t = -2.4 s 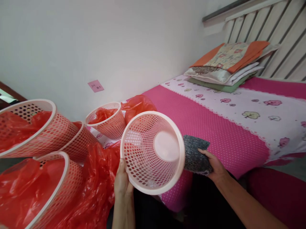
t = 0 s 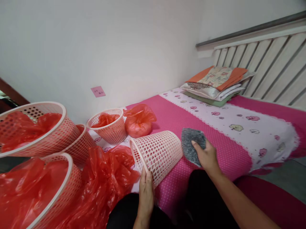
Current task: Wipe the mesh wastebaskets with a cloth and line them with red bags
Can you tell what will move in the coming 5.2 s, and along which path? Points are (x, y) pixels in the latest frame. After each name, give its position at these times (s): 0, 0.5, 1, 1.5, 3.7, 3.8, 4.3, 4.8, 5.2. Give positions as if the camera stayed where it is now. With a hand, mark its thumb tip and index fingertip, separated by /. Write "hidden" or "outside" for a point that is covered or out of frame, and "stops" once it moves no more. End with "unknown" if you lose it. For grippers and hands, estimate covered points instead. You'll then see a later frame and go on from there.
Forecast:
folded grey cloth: (193, 146) (166, 151) (155, 161) (146, 147) (182, 149) (182, 150) (161, 150) (151, 161) (158, 174)
right hand: (191, 141)/(192, 138) (171, 160)/(165, 146) (161, 172)/(152, 159) (151, 156)/(142, 146) (181, 148)/(182, 142) (181, 148)/(181, 142) (162, 153)/(159, 144) (157, 173)/(147, 161) (166, 186)/(156, 181)

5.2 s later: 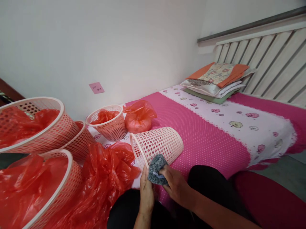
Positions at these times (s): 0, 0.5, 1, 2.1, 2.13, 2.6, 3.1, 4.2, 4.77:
folded grey cloth: (158, 170) (169, 152) (186, 150) (190, 151) (190, 151) (189, 152) (151, 159) (172, 132) (184, 144)
left hand: (150, 167)/(149, 158) (148, 167)/(149, 159) (151, 169)/(149, 159) (142, 141)/(148, 140) (142, 142)/(148, 141) (143, 145)/(146, 140) (142, 146)/(148, 145) (145, 147)/(151, 144) unknown
right hand: (166, 181)/(157, 176) (173, 161)/(168, 156) (184, 149)/(186, 146) (189, 146)/(189, 145) (189, 146)/(189, 145) (186, 149)/(187, 145) (157, 171)/(148, 156) (174, 136)/(171, 128) (183, 143)/(184, 135)

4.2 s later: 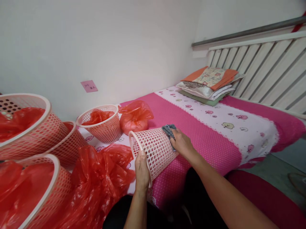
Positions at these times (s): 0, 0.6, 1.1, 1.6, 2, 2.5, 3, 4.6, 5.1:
folded grey cloth: (170, 133) (182, 146) (170, 158) (153, 158) (149, 146) (164, 132) (190, 149) (192, 153) (192, 152)
right hand: (172, 137)/(168, 130) (180, 145)/(181, 136) (169, 159)/(170, 149) (162, 167)/(150, 157) (157, 154)/(147, 145) (168, 139)/(163, 131) (190, 145)/(187, 144) (193, 149)/(190, 148) (193, 148)/(190, 147)

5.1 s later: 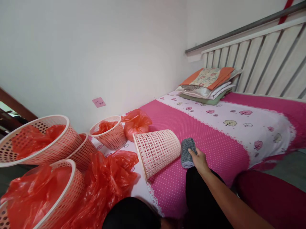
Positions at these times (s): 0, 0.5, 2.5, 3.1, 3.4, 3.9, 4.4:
empty pink mesh wastebasket: (156, 152) (156, 152) (151, 146) (149, 148) stops
folded grey cloth: (188, 153) (188, 152) (136, 139) (152, 129) (162, 128) (164, 148) (165, 136)
right hand: (188, 149)/(187, 148) (188, 148)/(189, 147) (140, 144)/(136, 141) (157, 132)/(154, 132) (166, 131)/(163, 130) (162, 145)/(159, 143) (164, 132)/(163, 130)

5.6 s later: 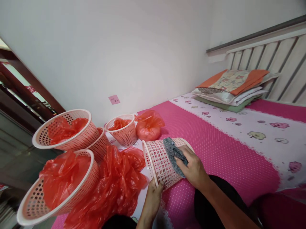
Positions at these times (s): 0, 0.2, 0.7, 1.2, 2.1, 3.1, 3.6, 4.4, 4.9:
empty pink mesh wastebasket: (167, 162) (170, 160) (173, 163) (172, 164) hidden (174, 166) (175, 168) stops
folded grey cloth: (175, 156) (161, 159) (159, 156) (186, 142) (177, 170) (165, 172) (161, 157) (197, 148) (211, 163)
left hand: (167, 178)/(170, 176) (171, 181)/(173, 179) stops
right hand: (177, 156)/(173, 151) (171, 170)/(159, 159) (166, 163)/(159, 156) (192, 149)/(185, 143) (186, 180)/(173, 170) (175, 182)/(163, 170) (167, 164)/(159, 156) (203, 152)/(196, 151) (212, 159)/(208, 158)

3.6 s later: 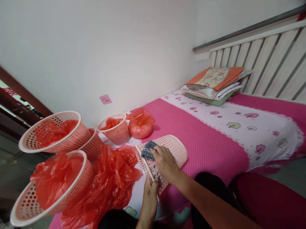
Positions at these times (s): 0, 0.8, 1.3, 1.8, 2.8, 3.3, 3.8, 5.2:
empty pink mesh wastebasket: (161, 159) (161, 161) (162, 161) (144, 156) (151, 149) (148, 143) stops
folded grey cloth: (150, 151) (182, 140) (193, 152) (204, 160) (200, 167) (197, 169) (176, 191) (177, 195)
left hand: (158, 174)/(158, 164) (161, 177)/(159, 168) (161, 178)/(159, 169) (159, 180)/(164, 164) (159, 177)/(166, 169) (156, 177)/(159, 163) (165, 181)/(166, 173) (163, 182)/(162, 175)
right hand: (155, 156)/(148, 150) (187, 144)/(182, 143) (194, 148)/(191, 148) (204, 154)/(202, 154) (199, 159)/(197, 158) (196, 161)/(194, 160) (175, 178)/(170, 175) (175, 177)/(169, 173)

